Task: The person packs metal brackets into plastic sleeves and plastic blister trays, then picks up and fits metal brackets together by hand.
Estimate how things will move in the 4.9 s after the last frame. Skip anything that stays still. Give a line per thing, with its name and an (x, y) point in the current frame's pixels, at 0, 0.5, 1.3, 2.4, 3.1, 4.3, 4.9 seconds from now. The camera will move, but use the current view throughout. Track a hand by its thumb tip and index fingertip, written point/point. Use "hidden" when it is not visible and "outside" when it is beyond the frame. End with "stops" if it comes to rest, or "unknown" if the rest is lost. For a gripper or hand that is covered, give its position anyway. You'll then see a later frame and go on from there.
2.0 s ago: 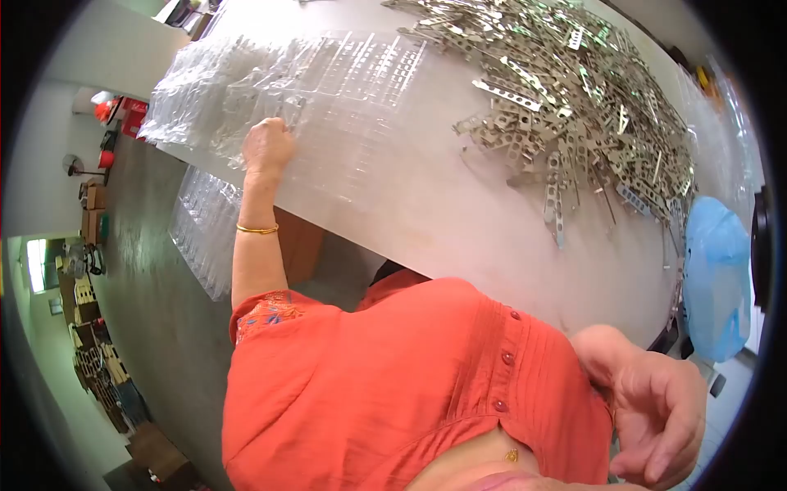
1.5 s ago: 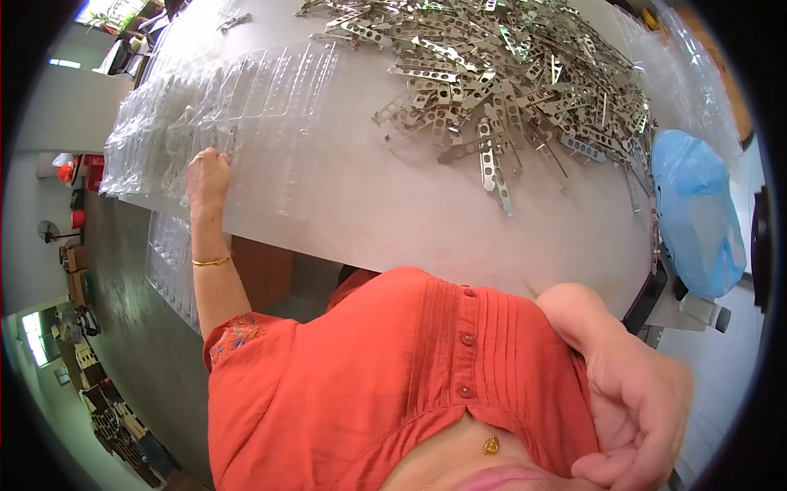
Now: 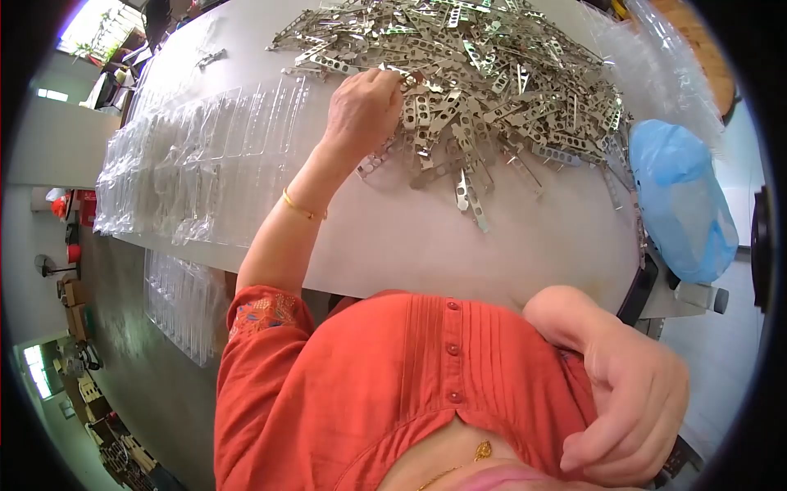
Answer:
perforated metal bracket: (398, 76) (424, 150) (441, 140) (432, 167) (434, 172) (400, 140) (418, 135)
left hand: (396, 84)/(399, 77) (431, 134)/(444, 141) (415, 131)/(426, 121) (406, 133)/(416, 133) (409, 139)/(421, 137) (402, 124)/(411, 142) (416, 136)/(415, 158)
right hand: (633, 465)/(620, 447) (494, 139)/(485, 111) (488, 144)/(487, 139) (447, 224)/(448, 210) (449, 229)/(452, 216) (444, 165)/(440, 148) (470, 30)/(485, 26)

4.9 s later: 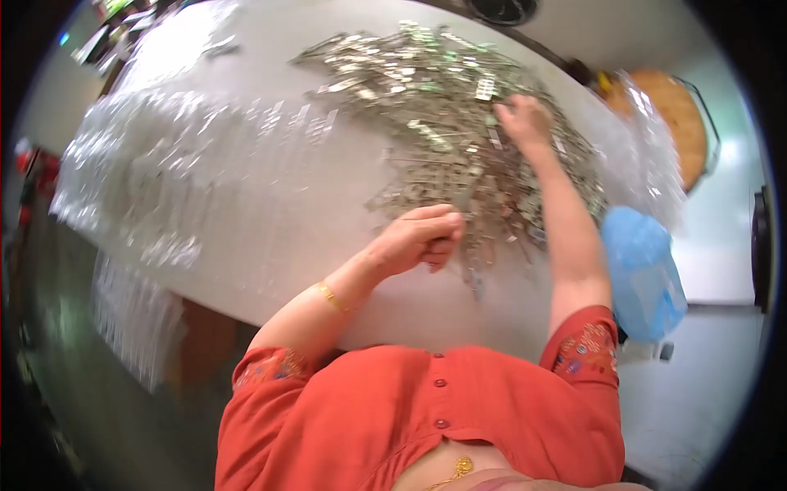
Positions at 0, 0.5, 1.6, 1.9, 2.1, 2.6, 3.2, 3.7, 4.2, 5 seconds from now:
perforated metal bracket: (460, 215) (455, 223) (443, 202) (441, 201) (444, 204) (459, 220) (461, 226) (452, 222) (461, 229) (466, 233)
perforated metal bracket: hidden hidden (491, 217) (463, 245) (460, 252) (463, 270) (466, 278) (468, 252) (478, 230) (478, 236)
left hand: (458, 215)/(453, 235) (459, 215)/(454, 236) (451, 201)/(463, 207) (451, 204)/(460, 212) (453, 207)/(461, 217) (464, 227)/(473, 240) (470, 234)/(476, 242) (468, 221)/(473, 226) (470, 238)/(466, 243) (476, 241)/(475, 242)
right hand: (500, 107)/(512, 106) (515, 123)/(521, 127) (540, 238)/(529, 237) (484, 285)/(487, 276) (499, 267)/(494, 263) (495, 240)/(485, 240) (494, 249)/(490, 245) (507, 234)/(507, 231) (526, 227)/(517, 227) (489, 235)/(486, 241)

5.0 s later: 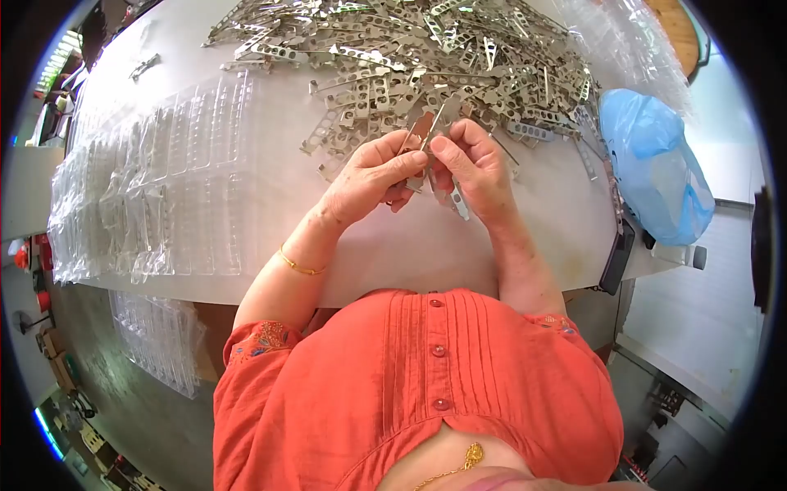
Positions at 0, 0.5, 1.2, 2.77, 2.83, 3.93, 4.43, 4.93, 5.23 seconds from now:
perforated metal bracket: (411, 145) (395, 136) (409, 160) hidden hidden (412, 154) (408, 154) (413, 160) (412, 160)
perforated metal bracket: (427, 145) (453, 141) (454, 146) (433, 166) (433, 167) (419, 158) (446, 150) (432, 159) (430, 160)
left hand: (424, 152)/(427, 153) (393, 121)/(403, 138) (413, 144)/(426, 142) unknown
right hand: (439, 140)/(440, 149) (458, 137)/(469, 157) (458, 141)/(469, 158) (437, 162)/(449, 178) (437, 162)/(450, 178) (421, 162)/(427, 169) (449, 145)/(458, 159) (435, 154)/(444, 168) (434, 156)/(441, 169)

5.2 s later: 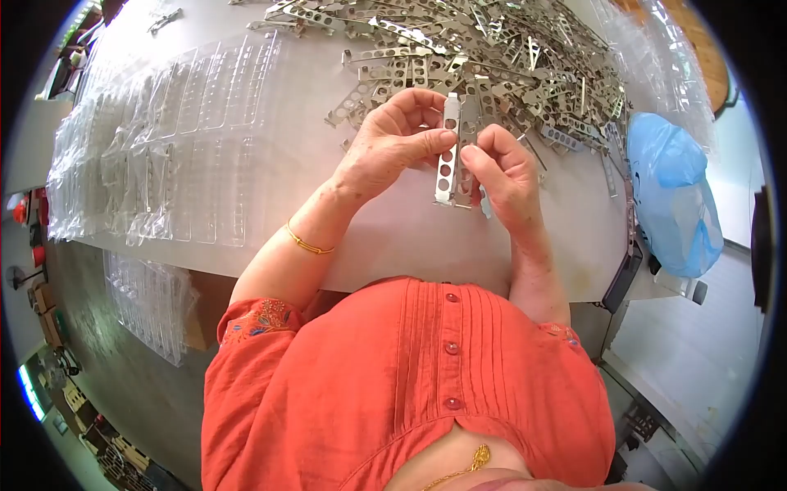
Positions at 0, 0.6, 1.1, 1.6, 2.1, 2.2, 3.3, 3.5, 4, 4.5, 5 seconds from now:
left hand: (451, 131)/(448, 106) (453, 133)/(449, 105) (453, 134)/(449, 107) (454, 135)/(449, 105) (453, 135)/(449, 106) (453, 135)/(449, 107) (453, 136)/(448, 108) (453, 135)/(449, 108) (446, 130)/(442, 107) (439, 120)/(431, 101) (434, 114)/(442, 115)
right hand: (471, 149)/(477, 163) (470, 151)/(477, 165) (470, 152)/(478, 165) (469, 152)/(477, 166) (469, 152)/(477, 166) (469, 152)/(477, 166) (469, 151)/(475, 165) (469, 151)/(476, 165) (484, 145)/(489, 161) (473, 157)/(475, 166) (466, 164)/(461, 164)

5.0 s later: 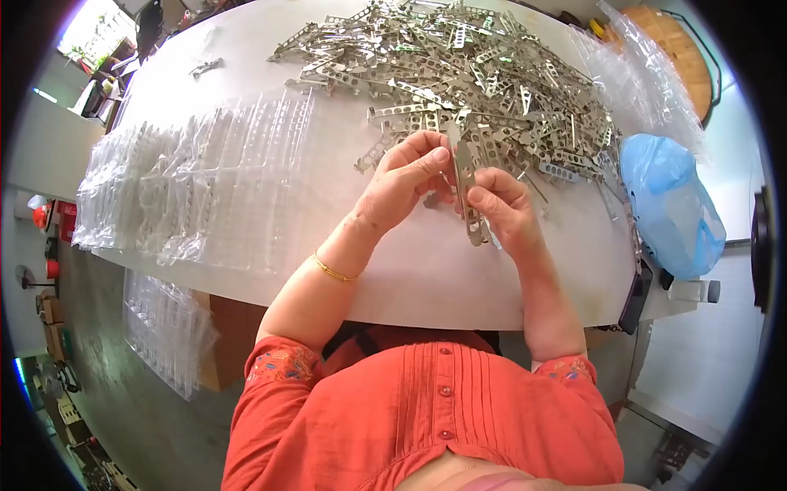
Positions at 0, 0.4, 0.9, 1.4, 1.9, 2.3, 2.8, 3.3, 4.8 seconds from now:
perforated metal bracket: (457, 174) (461, 180) (442, 159) (444, 167) (447, 170) (443, 165) (436, 168) (434, 162) (462, 170)
perforated metal bracket: (470, 193) (472, 195) (466, 192) (481, 173) (485, 169) (495, 169) (501, 169) (478, 171) (472, 165)
left hand: (446, 151)/(451, 152) (452, 162)/(470, 162) (439, 144)/(439, 153) (441, 145)/(446, 157) (443, 146)/(447, 160) (437, 141)/(442, 157) (436, 142)/(445, 156) (436, 142)/(443, 149) (465, 171)/(462, 173)
right hand: (474, 192)/(470, 193) (481, 193)/(477, 197) (475, 189)/(471, 196) (489, 167)/(485, 177) (496, 165)/(488, 172) (501, 171)/(488, 172) (505, 170)/(490, 172) (487, 169)/(485, 172) (464, 185)/(465, 189)

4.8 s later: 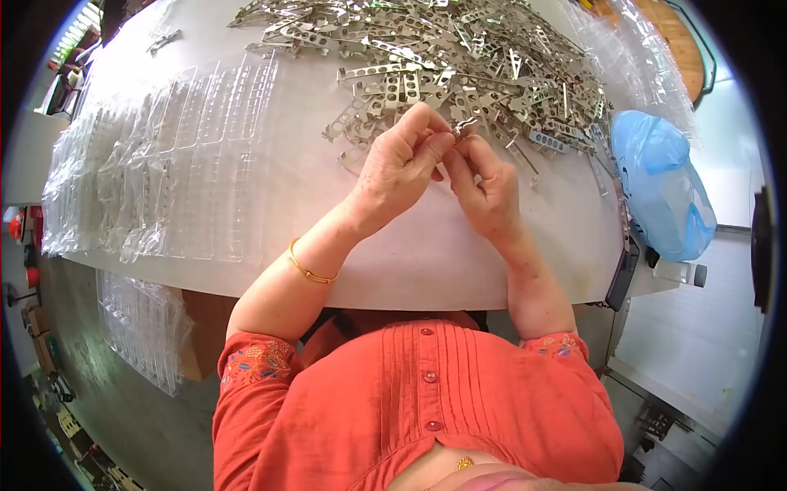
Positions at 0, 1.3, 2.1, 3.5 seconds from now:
perforated metal bracket: (448, 137) (432, 159) (442, 171) (455, 133)
perforated metal bracket: (460, 133) (437, 161) (446, 174) (456, 139)
left hand: (452, 139)/(449, 141) (437, 124)/(437, 130) (443, 134)/(461, 140) (460, 150)/(464, 163)
right hand: (451, 155)/(451, 158) (424, 231)/(467, 101) (432, 222)/(483, 104) (646, 188)/(655, 182)

